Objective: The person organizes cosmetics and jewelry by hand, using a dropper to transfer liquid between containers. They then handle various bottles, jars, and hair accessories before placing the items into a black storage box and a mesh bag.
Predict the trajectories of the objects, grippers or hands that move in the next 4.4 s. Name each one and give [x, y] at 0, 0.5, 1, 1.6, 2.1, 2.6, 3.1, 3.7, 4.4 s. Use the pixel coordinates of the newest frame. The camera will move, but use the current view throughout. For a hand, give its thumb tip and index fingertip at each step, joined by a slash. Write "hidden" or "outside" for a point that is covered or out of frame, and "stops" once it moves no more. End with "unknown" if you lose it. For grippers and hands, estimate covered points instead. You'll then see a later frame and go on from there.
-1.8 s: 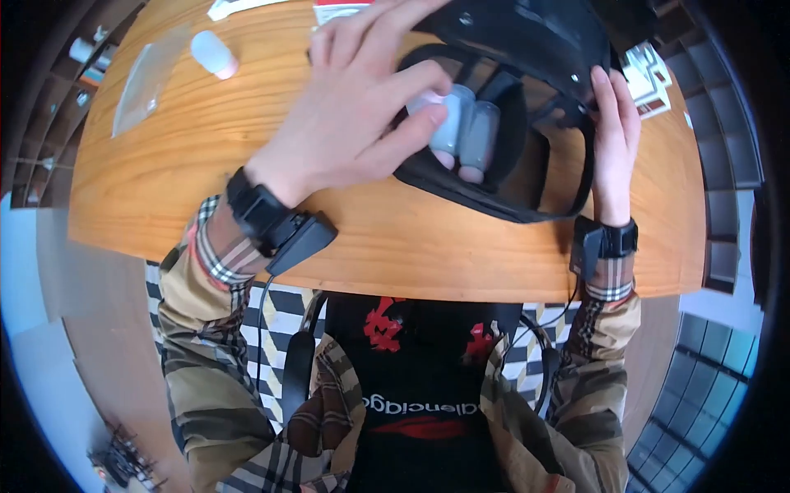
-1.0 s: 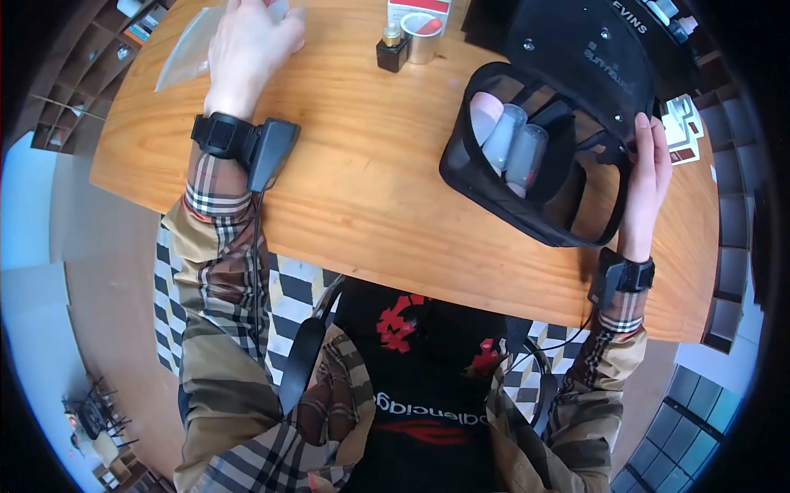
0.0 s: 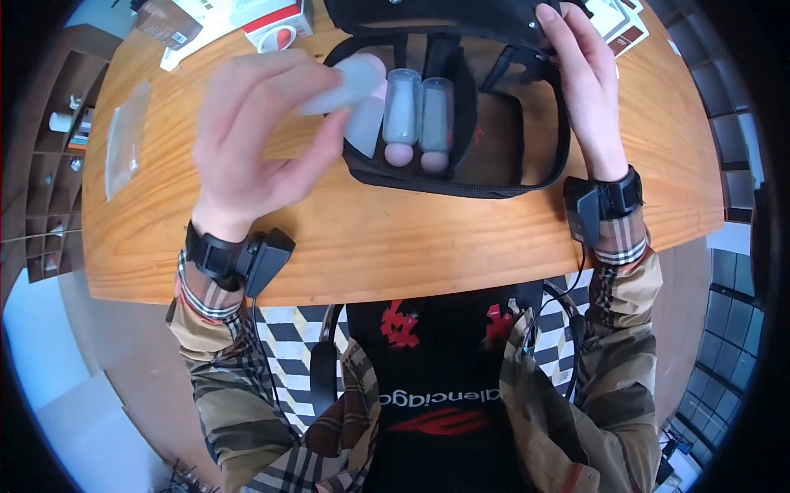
black mesh cosmetic bag: [454, 108] [454, 108] [449, 111] [447, 108] [447, 108] [447, 108] [445, 113] [460, 78] [560, 105]
frosted squeeze bottle with pink cap: [346, 84] [385, 112] [418, 124] [418, 124] [418, 124] [418, 124] [418, 124] hidden hidden
dark square serum bottle: [274, 78] [274, 78] [274, 78] [274, 78] [279, 86] [278, 85] [300, 102] [307, 96] [311, 97]
dropper with gold collar: hidden hidden hidden [248, 64] [256, 65] [265, 68] hidden hidden hidden
left hand: [332, 108]/[329, 71] [358, 150]/[364, 103] [283, 78]/[282, 50] [258, 70]/[226, 40] [259, 67]/[245, 52] [252, 62]/[246, 61] [274, 74]/[265, 73] [279, 66]/[267, 66] [280, 74]/[265, 71]
right hand: [544, 9]/[546, 33] [544, 5]/[548, 35] [545, 8]/[547, 34] [543, 6]/[548, 33] [545, 5]/[547, 30] [544, 4]/[548, 32] [655, 51]/[556, 87] [488, 116]/[502, 95] [599, 36]/[607, 41]

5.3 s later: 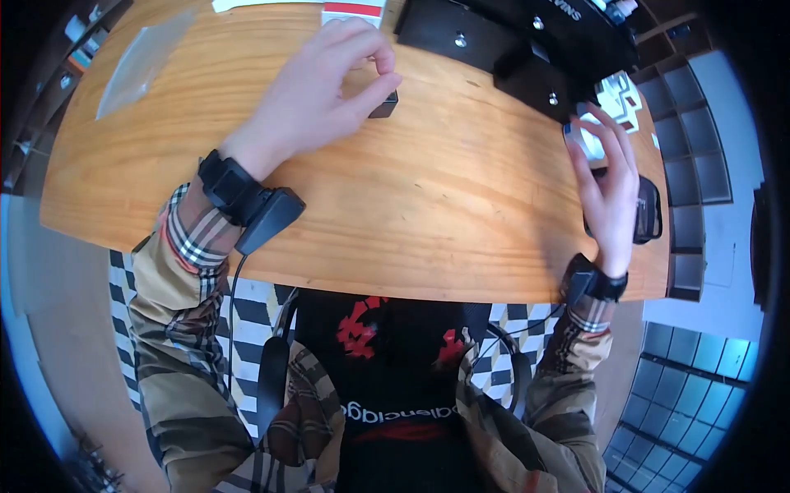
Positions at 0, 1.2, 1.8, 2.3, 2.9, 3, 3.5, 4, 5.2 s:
dark square serum bottle: [384, 102] [457, 126] [458, 152] [476, 154] [473, 161] [471, 160] [453, 166] [458, 155] [446, 160]
dropper with gold collar: hidden [492, 128] [512, 142] [525, 143] [524, 147] [523, 148] [506, 157] [510, 151] [500, 151]
left hand: [388, 79]/[376, 66] [461, 143]/[477, 103] [447, 161]/[472, 101] [448, 170]/[473, 107] [459, 177]/[471, 116] [459, 178]/[468, 118] [459, 189]/[451, 136] [478, 181]/[456, 136] [445, 170]/[453, 124]
right hand: [579, 146]/[585, 125] [504, 135]/[506, 126] [526, 157]/[518, 138] [536, 151]/[528, 136] [532, 158]/[536, 133] [531, 160]/[534, 137] [515, 170]/[522, 146] [516, 170]/[519, 140] [519, 155]/[524, 129]

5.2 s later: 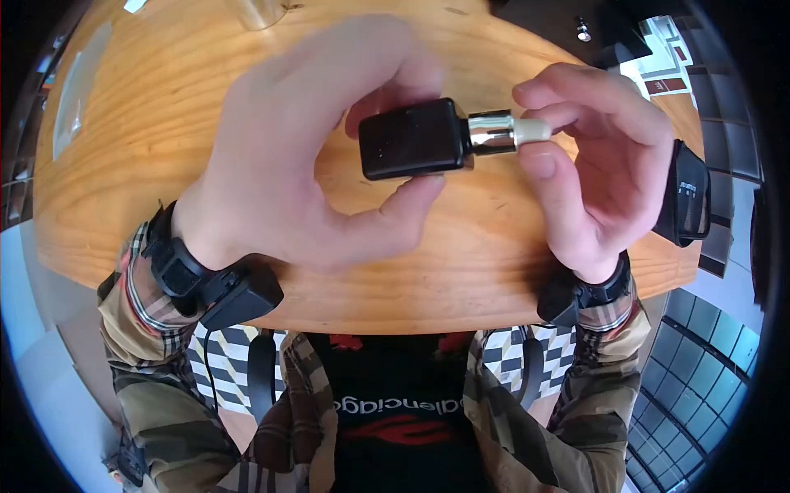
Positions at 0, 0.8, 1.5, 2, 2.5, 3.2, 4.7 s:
dark square serum bottle: [413, 139] [412, 148] [419, 152] [418, 154] [419, 147] [400, 138] [413, 107]
dropper with gold collar: [499, 132] [493, 136] [504, 147] [506, 147] [510, 137] [600, 122] [590, 123]
left hand: [402, 166]/[405, 85] [419, 182]/[412, 98] [423, 201]/[416, 112] [424, 199]/[417, 117] [425, 196]/[413, 108] [383, 223]/[375, 77] [390, 205]/[363, 38]
right hand: [535, 138]/[547, 89] [520, 153]/[529, 106] [537, 170]/[554, 114] [546, 159]/[555, 103] [539, 148]/[557, 125] [621, 156]/[648, 105] [601, 148]/[640, 141]

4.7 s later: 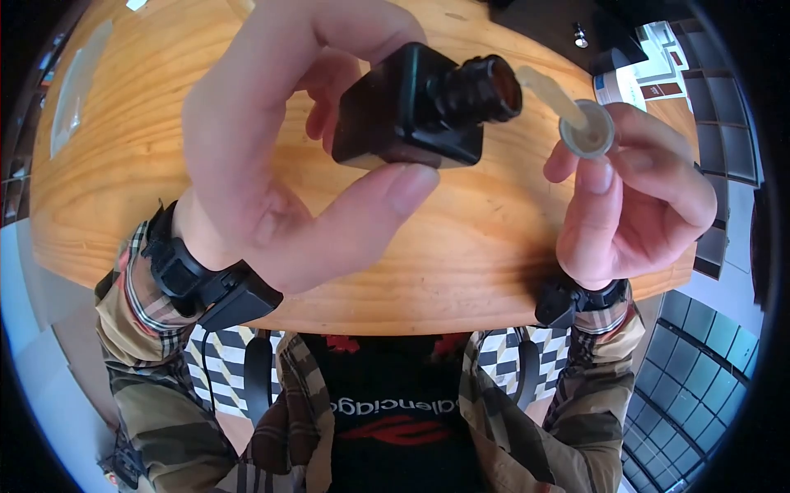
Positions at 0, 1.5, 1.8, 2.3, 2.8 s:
dark square serum bottle: [410, 110] hidden [404, 96] [407, 98] [440, 105]
dropper with gold collar: [584, 126] [579, 114] [577, 115] [583, 118] [596, 113]
right hand: [594, 150]/[633, 142] [602, 157]/[642, 161] [602, 155]/[639, 164] [594, 154]/[635, 167] [603, 149]/[641, 160]

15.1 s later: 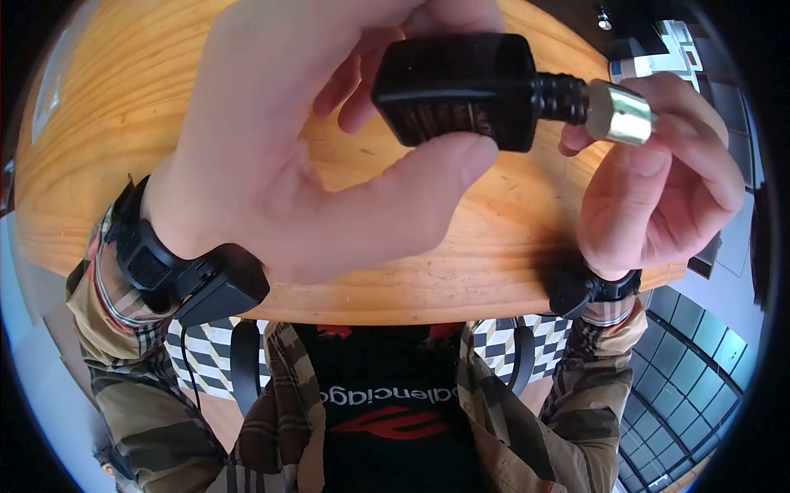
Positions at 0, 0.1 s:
left hand: [489, 217]/[517, 67] [455, 173]/[458, 55]
right hand: [649, 164]/[671, 112] [671, 168]/[694, 116]

